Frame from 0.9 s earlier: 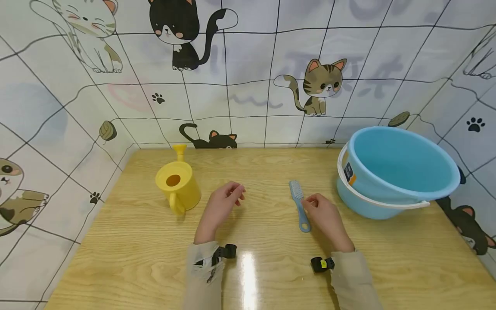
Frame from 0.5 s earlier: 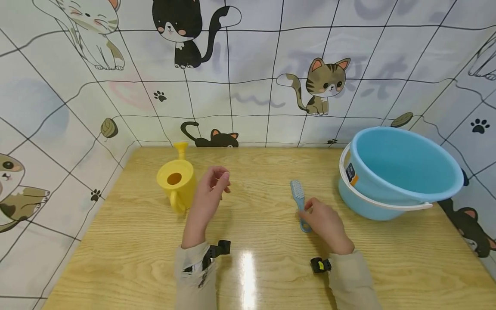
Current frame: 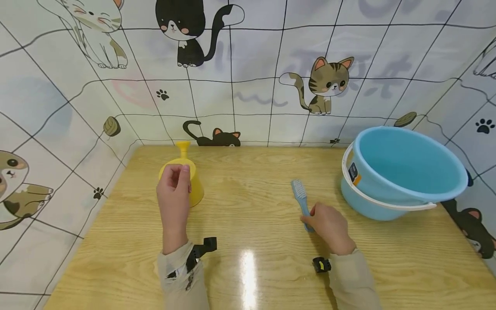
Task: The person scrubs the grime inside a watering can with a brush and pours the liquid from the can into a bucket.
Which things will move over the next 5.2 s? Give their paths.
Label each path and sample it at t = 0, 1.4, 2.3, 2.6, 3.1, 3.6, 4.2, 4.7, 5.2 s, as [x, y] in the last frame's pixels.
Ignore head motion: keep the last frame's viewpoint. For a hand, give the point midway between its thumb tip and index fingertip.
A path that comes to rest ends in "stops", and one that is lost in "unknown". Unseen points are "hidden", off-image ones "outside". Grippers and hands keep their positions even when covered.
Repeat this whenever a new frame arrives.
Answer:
yellow watering can: [190, 183] [190, 183] [181, 177] [185, 176] [196, 175] [209, 173] [223, 173] [231, 173] [241, 171]
blue scrub brush: [303, 203] [306, 193] [312, 188] [313, 188] [312, 187] [311, 186] [316, 177] [314, 173] [303, 159]
left hand: [189, 169] [181, 200] [183, 190] [186, 188] [196, 191] [208, 191] [223, 191] [235, 195] [249, 199]
right hand: [310, 220] [314, 206] [321, 195] [323, 195] [324, 198] [326, 199] [334, 188] [326, 184] [318, 180]

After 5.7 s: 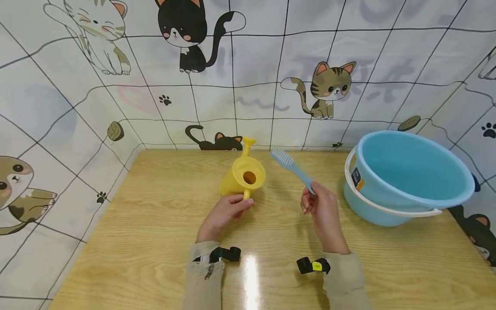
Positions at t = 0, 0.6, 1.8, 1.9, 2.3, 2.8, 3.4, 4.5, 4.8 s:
blue scrub brush: [295, 170] [280, 179] [280, 182] [279, 181] [275, 181] [275, 182] [269, 185] [266, 188] [263, 191]
left hand: [255, 204] [256, 204] [257, 211] [257, 210] [260, 205] [257, 210] [260, 212] [261, 213] [262, 216]
right hand: [312, 188] [306, 195] [311, 185] [311, 185] [306, 185] [304, 186] [293, 190] [285, 194] [278, 196]

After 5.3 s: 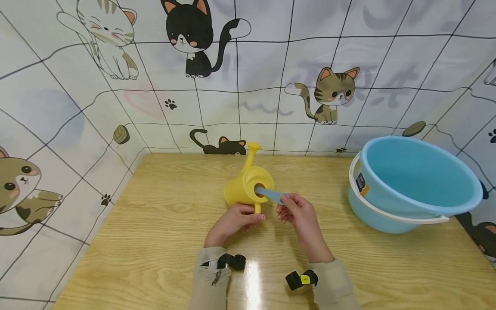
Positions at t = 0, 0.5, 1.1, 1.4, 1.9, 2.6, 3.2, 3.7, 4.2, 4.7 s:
blue scrub brush: [268, 194] [270, 191] [264, 194] [265, 192] [263, 193] [265, 190] [260, 193] [256, 196] stops
left hand: [266, 219] [266, 216] [265, 216] [263, 214] [264, 219] [261, 211] [254, 212] [251, 214] stops
right hand: [284, 199] [289, 197] [279, 201] [283, 200] [274, 202] [281, 200] [277, 201] [272, 208] [269, 208] [268, 208]

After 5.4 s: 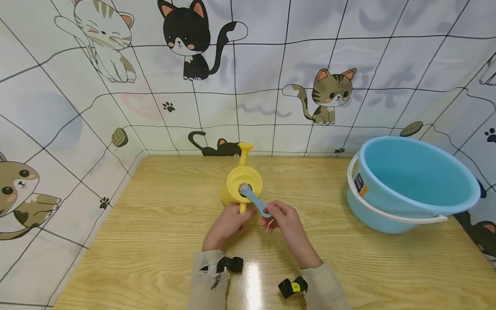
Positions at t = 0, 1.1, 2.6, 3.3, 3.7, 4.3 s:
right hand: [269, 208] [273, 203] [270, 205] [266, 207] [264, 208] [280, 202]

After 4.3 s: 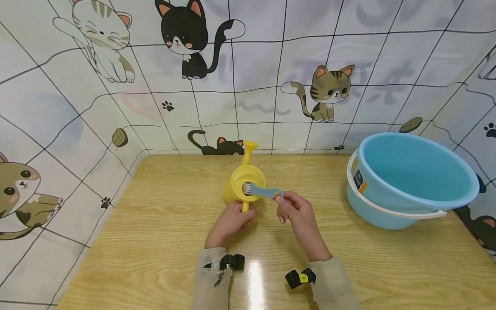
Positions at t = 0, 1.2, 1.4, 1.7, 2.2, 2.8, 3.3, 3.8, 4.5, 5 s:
right hand: [279, 200] [284, 197] [283, 200] [278, 200] [275, 201] [272, 204] [271, 206] [269, 206] [274, 199] [272, 201]

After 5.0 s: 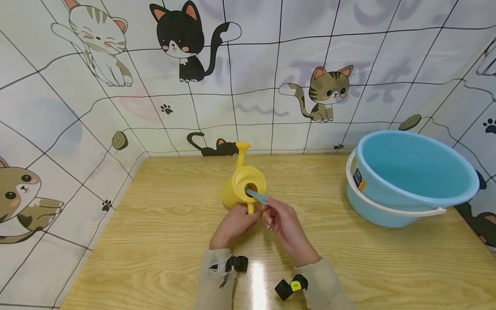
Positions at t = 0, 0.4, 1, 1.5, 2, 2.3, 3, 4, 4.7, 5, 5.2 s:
right hand: [268, 205] [267, 208] [277, 204] [277, 198] [274, 200] [276, 199] [269, 202] [263, 209] [269, 209] [269, 206] [261, 207]

